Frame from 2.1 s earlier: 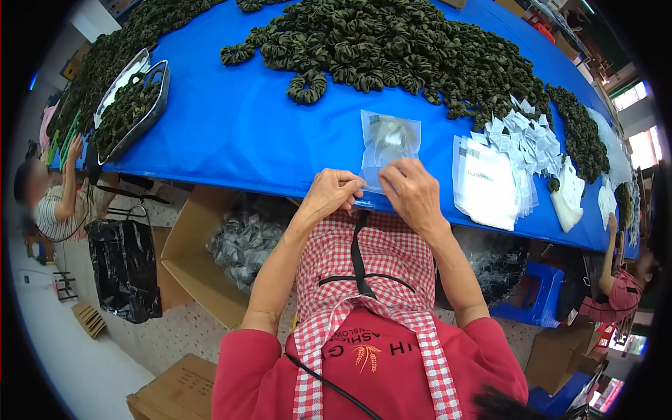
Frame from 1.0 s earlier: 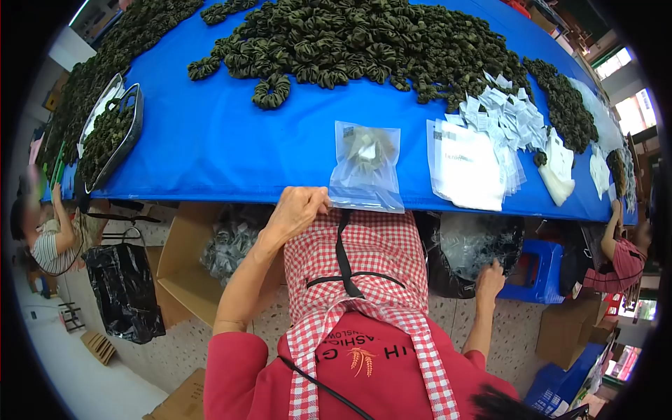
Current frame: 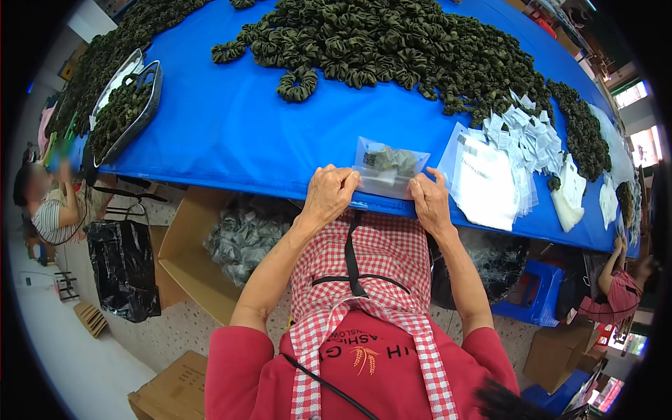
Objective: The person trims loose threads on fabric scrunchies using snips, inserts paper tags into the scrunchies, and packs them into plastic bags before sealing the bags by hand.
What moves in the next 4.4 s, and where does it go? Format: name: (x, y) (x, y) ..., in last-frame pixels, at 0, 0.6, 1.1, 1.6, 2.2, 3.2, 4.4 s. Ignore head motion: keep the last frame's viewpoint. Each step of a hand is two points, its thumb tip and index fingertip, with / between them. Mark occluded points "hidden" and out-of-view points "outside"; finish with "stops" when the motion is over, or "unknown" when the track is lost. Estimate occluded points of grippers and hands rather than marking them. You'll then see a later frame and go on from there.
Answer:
clear plastic bag containing green scrunchies: (390, 168) (388, 167) (344, 177) hidden hidden hidden hidden
thin olive green scrunchie: hidden hidden hidden hidden hidden (422, 92) (412, 160)
large olive green scrunchie: hidden hidden hidden hidden hidden (387, 100) (397, 114)
left hand: (355, 175)/(355, 186) (361, 171)/(352, 179) (316, 184)/(320, 173) (195, 90)/(195, 86) (293, 46)/(290, 44) (385, 114)/(381, 101) (398, 148)/(399, 143)
right hand: (414, 179)/(414, 191) (413, 177)/(417, 175) (372, 177)/(372, 137) (302, 107)/(286, 86) (430, 48)/(431, 39) (419, 100)/(422, 97) (423, 162)/(424, 141)

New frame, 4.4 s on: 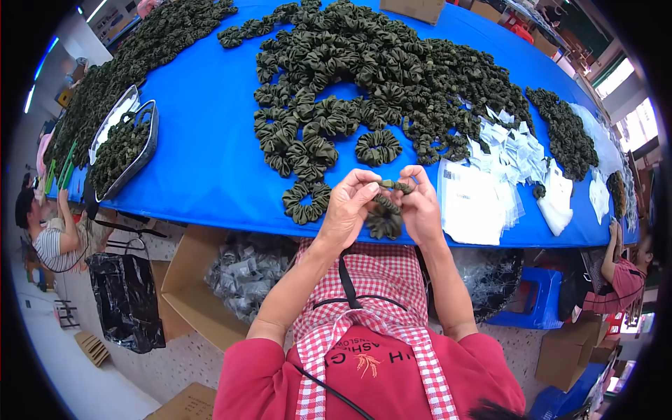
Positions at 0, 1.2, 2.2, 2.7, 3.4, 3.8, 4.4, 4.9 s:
large olive green scrunchie: (383, 224) (383, 224) (383, 224) (406, 214) (422, 213) (412, 219) (381, 258) (366, 258)
thin olive green scrunchie: (392, 193) (381, 212) (394, 228) (399, 212) (414, 211) hidden hidden hidden
small white paper tag: hidden hidden hidden hidden (476, 166) (405, 209) (387, 266) (376, 259)
clear plastic bag: hidden hidden hidden hidden (472, 203) (472, 203) (391, 191) (390, 191)
left hand: (376, 184)/(378, 180) (387, 212)/(388, 198) (378, 226)/(388, 221) (390, 210)/(382, 197) (411, 202)/(410, 195) (400, 210)/(403, 210) (385, 263)/(391, 244) (372, 256)/(371, 240)
right hand: (403, 193)/(402, 174) (390, 213)/(392, 199) (405, 221)/(408, 212) (407, 212)/(416, 198) (474, 182)/(473, 168) (409, 225)/(409, 220) (390, 208)/(381, 188) (388, 215)/(386, 207)

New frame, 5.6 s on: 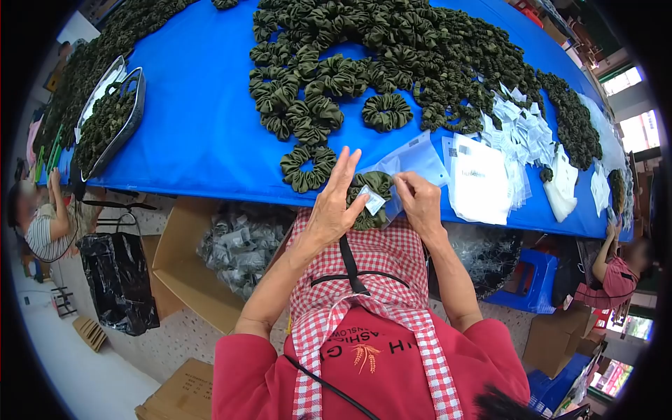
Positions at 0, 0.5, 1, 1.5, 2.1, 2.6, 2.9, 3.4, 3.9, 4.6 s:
large olive green scrunchie: (370, 201) (339, 226) (315, 218) (378, 231) (376, 207) (370, 177) (389, 164) (383, 160) (377, 151) (389, 146)
small white paper tag: (372, 201) (344, 226) (314, 213) (379, 232) (377, 192) (366, 162) (383, 147) (377, 143) (374, 137) (390, 137)
clear plastic bag: (407, 172) (408, 162) (471, 198) (398, 171) (408, 174) (399, 164) (401, 161) (385, 171) (377, 158) (392, 161)
left hand: (365, 197)/(358, 151) (336, 222)/(327, 166) (305, 210)/(271, 156) (370, 228)/(349, 157) (375, 195)/(363, 152) (362, 162)/(339, 130) (370, 161)/(348, 127) (353, 151)/(348, 151) (349, 146)/(349, 123) (368, 177)/(367, 155)
right hand: (397, 180)/(399, 179) (410, 173)/(412, 169) (429, 176)/(427, 169) (398, 197)/(395, 192) (396, 211)/(400, 193) (375, 215)/(363, 198) (388, 205)/(383, 182) (415, 188)/(420, 160) (396, 236)/(392, 225) (386, 166)/(383, 161)

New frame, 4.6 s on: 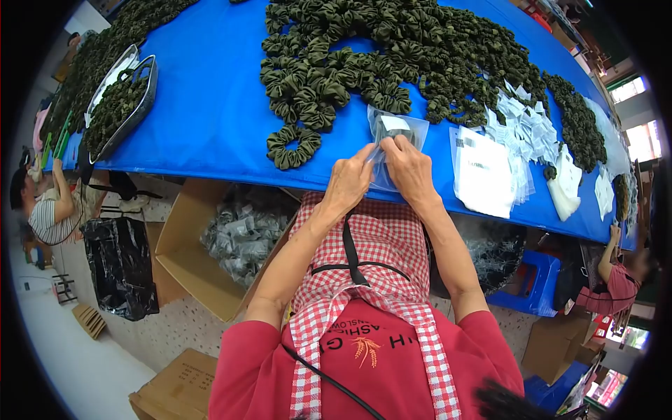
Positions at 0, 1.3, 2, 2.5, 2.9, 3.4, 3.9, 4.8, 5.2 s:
large olive green scrunchie: (394, 133) (386, 137) (401, 154) (399, 160) (399, 159) (397, 159) (394, 157) hidden hidden
small white paper tag: (395, 124) (386, 127) (400, 145) (397, 166) (395, 166) (394, 166) (394, 157) hidden hidden
clear plastic bag: (396, 147) (387, 149) (399, 170) (402, 163) (400, 164) (398, 164) (394, 161) hidden hidden
large olive green scrunchie: (387, 99) (387, 99) (387, 99) (387, 99) (387, 99) (387, 99) (387, 99) (393, 94) (403, 93)
left hand: (372, 161)/(372, 141) (358, 180)/(364, 191) (352, 189)/(365, 172) (371, 187)/(373, 186) (374, 176)/(369, 187) (377, 167)/(368, 185) (375, 160)/(366, 154) (384, 104)/(389, 86) (412, 103)/(406, 85)
right hand: (390, 152)/(388, 147) (367, 193)/(368, 190) (477, 234)/(482, 220) (419, 189)/(417, 192) (426, 175)/(426, 186) (428, 171)/(428, 187) (426, 160)/(430, 137) (448, 103)/(445, 93) (461, 93)/(452, 86)

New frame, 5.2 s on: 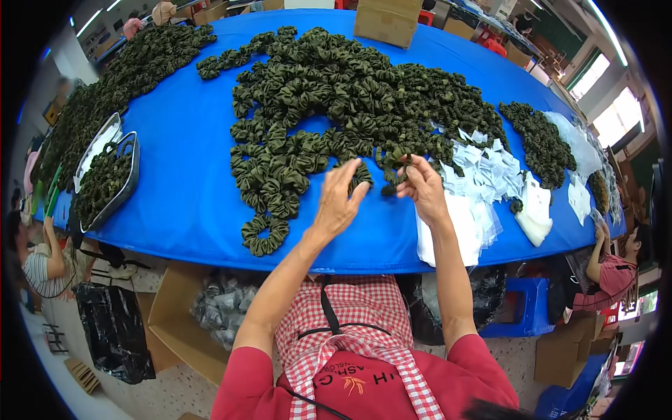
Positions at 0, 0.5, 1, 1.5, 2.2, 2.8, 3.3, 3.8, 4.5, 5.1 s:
thin olive green scrunchie: (397, 174) (356, 220) (357, 244) (358, 248) (368, 252) (360, 248) (354, 263) (343, 250) (364, 232) (384, 177)
left hand: (364, 186)/(358, 167) (345, 212)/(352, 214) (348, 222)/(355, 234) (345, 234)/(347, 232) (359, 239)/(344, 200) (344, 230)/(340, 202) (347, 234)/(349, 205) (329, 221)/(329, 202) (347, 222)/(352, 210) (346, 169)/(335, 155)
right hand: (409, 166)/(401, 159) (366, 219)/(368, 200) (375, 221)/(362, 208) (352, 253)/(353, 232) (359, 256)/(361, 231) (368, 241)/(370, 228) (361, 262)/(368, 252) (361, 254)/(367, 248) (367, 228)/(370, 217) (378, 176)/(379, 163)

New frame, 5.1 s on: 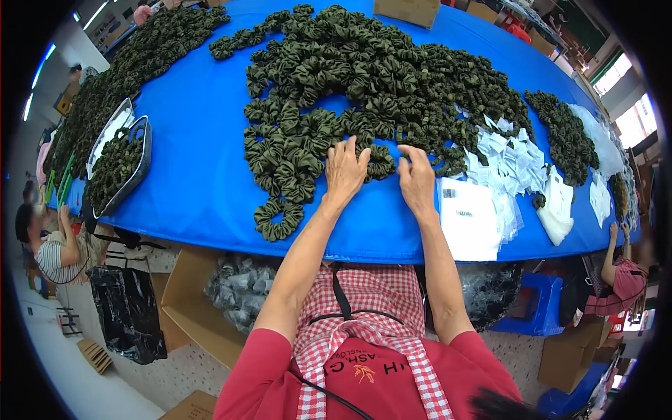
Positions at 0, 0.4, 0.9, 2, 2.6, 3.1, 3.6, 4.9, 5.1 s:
large olive green scrunchie: (374, 163) (374, 162) (377, 168) (405, 209) (406, 244) (368, 279) (366, 279) (366, 236) (366, 228)
thin olive green scrunchie: (405, 163) (377, 159) (376, 169) (407, 209) hidden hidden hidden hidden hidden
small white paper tag: hidden hidden hidden (485, 158) (397, 239) (368, 279) (366, 277) (355, 233) (352, 227)
clear plastic bag: (469, 219) (469, 219) (469, 219) (469, 219) (468, 222) (385, 218) (388, 217) (375, 211) (372, 196)
left hand: (365, 152)/(354, 137) (367, 168)/(368, 162) (368, 165)/(364, 175) (400, 199)/(398, 193) (397, 237)/(399, 226) (367, 282)/(369, 266) (363, 280)/(366, 266) (354, 235)/(351, 211) (351, 225)/(357, 216)
right hand: (399, 161)/(400, 148) (380, 173)/(383, 165) (397, 171)/(402, 173) (487, 165)/(487, 158) (461, 223)/(456, 211) (388, 235)/(383, 217) (379, 244)/(377, 237) (384, 253)/(389, 237) (388, 242)/(403, 214)

